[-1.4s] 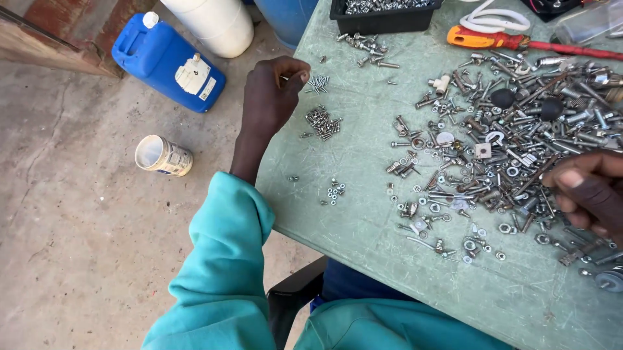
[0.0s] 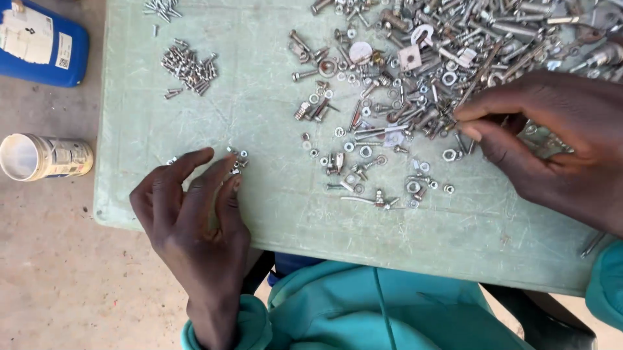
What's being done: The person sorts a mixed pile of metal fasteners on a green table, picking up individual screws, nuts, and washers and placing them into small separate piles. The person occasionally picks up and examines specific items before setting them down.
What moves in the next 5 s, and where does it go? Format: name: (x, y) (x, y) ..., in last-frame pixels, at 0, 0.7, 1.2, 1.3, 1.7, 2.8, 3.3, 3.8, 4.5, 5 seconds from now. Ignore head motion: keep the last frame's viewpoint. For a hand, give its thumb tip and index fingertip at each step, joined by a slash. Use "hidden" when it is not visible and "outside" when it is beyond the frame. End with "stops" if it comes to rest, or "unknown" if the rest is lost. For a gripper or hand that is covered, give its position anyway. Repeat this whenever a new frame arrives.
long silver split pin: (380, 132) (380, 132) (380, 132) (380, 132) (380, 132) (380, 132) (380, 132) (365, 148) (375, 146) (375, 146)
short steel hex bolt: hidden hidden (426, 119) (426, 119) (404, 151) (419, 174) stops
long rusty screw: (477, 80) (477, 80) (477, 80) (477, 80) (477, 80) (477, 80) (477, 80) (477, 80) (484, 74) (459, 96)
left hand: (230, 173)/(236, 164) (371, 195)/(378, 179) (322, 164)/(359, 172) (327, 170)/(354, 182) (306, 164)/(353, 146) (356, 182)/(356, 151) (349, 177)/(349, 160) (342, 165)/(342, 142) (368, 120)/(366, 104) (376, 128)/(380, 114)
right hand: (470, 137)/(462, 108) (465, 114)/(451, 116) (477, 118)/(422, 127) (473, 117)/(421, 127) (475, 127)/(419, 139) (443, 160)/(410, 165) (471, 127)/(436, 152) (476, 124)/(440, 144) (510, 102)/(464, 112) (527, 104)/(460, 110)

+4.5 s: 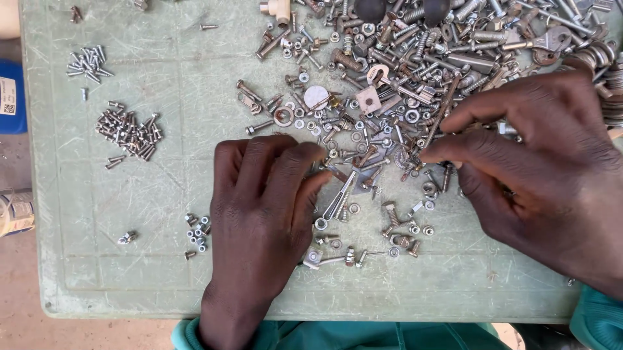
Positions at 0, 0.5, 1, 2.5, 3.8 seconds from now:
long rusty screw: (443, 109) (420, 133) (422, 136) hidden hidden
left hand: (328, 168)/(323, 152) (338, 177)/(339, 162) (373, 222)/(341, 202) (371, 227)/(345, 190) (341, 209)/(318, 192)
right hand: (474, 133)/(428, 149) (491, 136)/(423, 149) (536, 118)/(463, 126) (422, 157)/(408, 135) (383, 133)/(380, 113)

